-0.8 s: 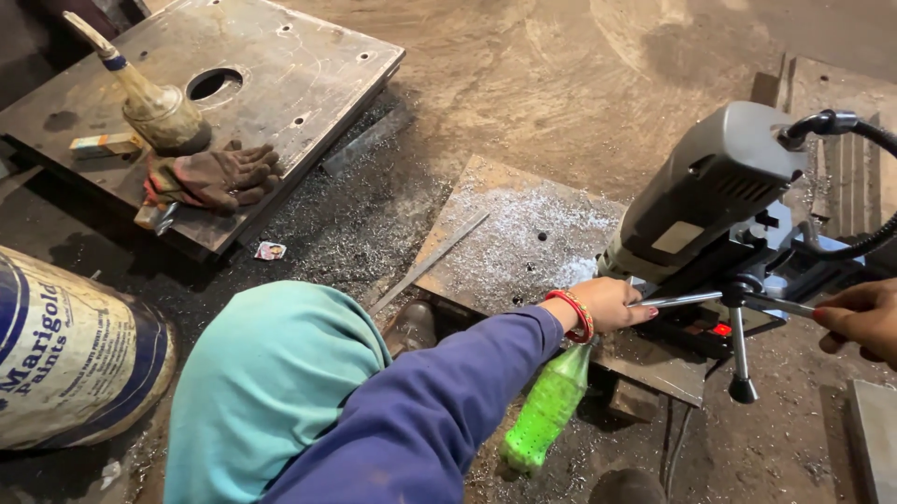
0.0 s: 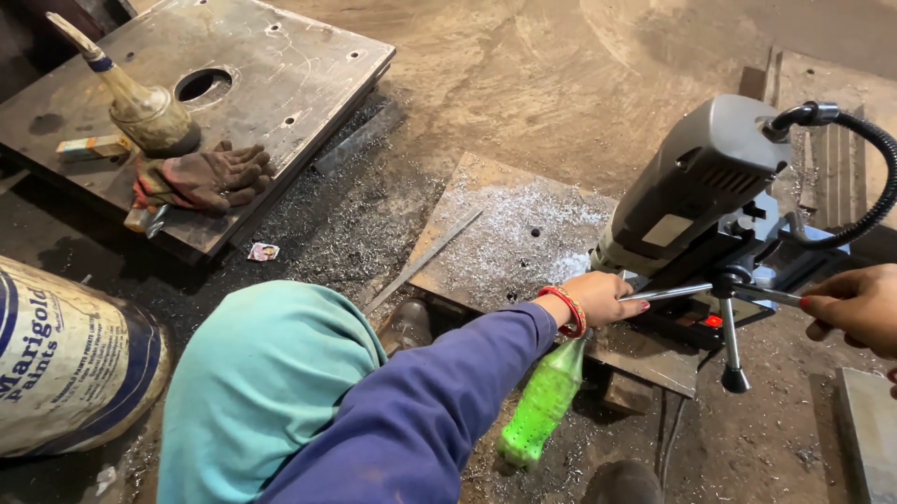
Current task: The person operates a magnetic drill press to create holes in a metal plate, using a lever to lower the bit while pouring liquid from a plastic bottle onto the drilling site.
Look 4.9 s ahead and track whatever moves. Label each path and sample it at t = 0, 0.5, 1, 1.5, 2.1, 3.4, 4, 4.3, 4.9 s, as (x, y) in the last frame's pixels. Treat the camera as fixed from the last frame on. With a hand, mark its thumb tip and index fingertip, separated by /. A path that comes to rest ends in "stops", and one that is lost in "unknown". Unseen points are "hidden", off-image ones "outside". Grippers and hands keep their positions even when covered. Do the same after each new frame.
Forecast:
right hand: (805, 301)/(810, 298) (804, 298)/(807, 296) (804, 300)/(808, 302) (802, 299)/(811, 303) (801, 296)/(807, 303) (808, 305)/(818, 315) (806, 303)/(825, 317) stops

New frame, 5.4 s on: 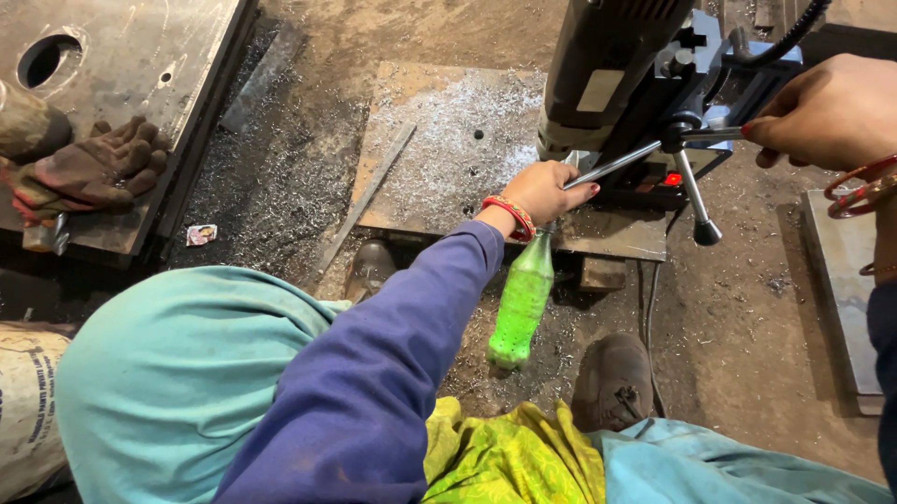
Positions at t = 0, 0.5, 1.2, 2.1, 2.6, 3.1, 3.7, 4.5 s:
right hand: (748, 131)/(769, 141) (748, 129)/(767, 141) (738, 134)/(761, 151) (727, 139)/(758, 157) (728, 137)/(759, 154) (726, 137)/(759, 154) stops

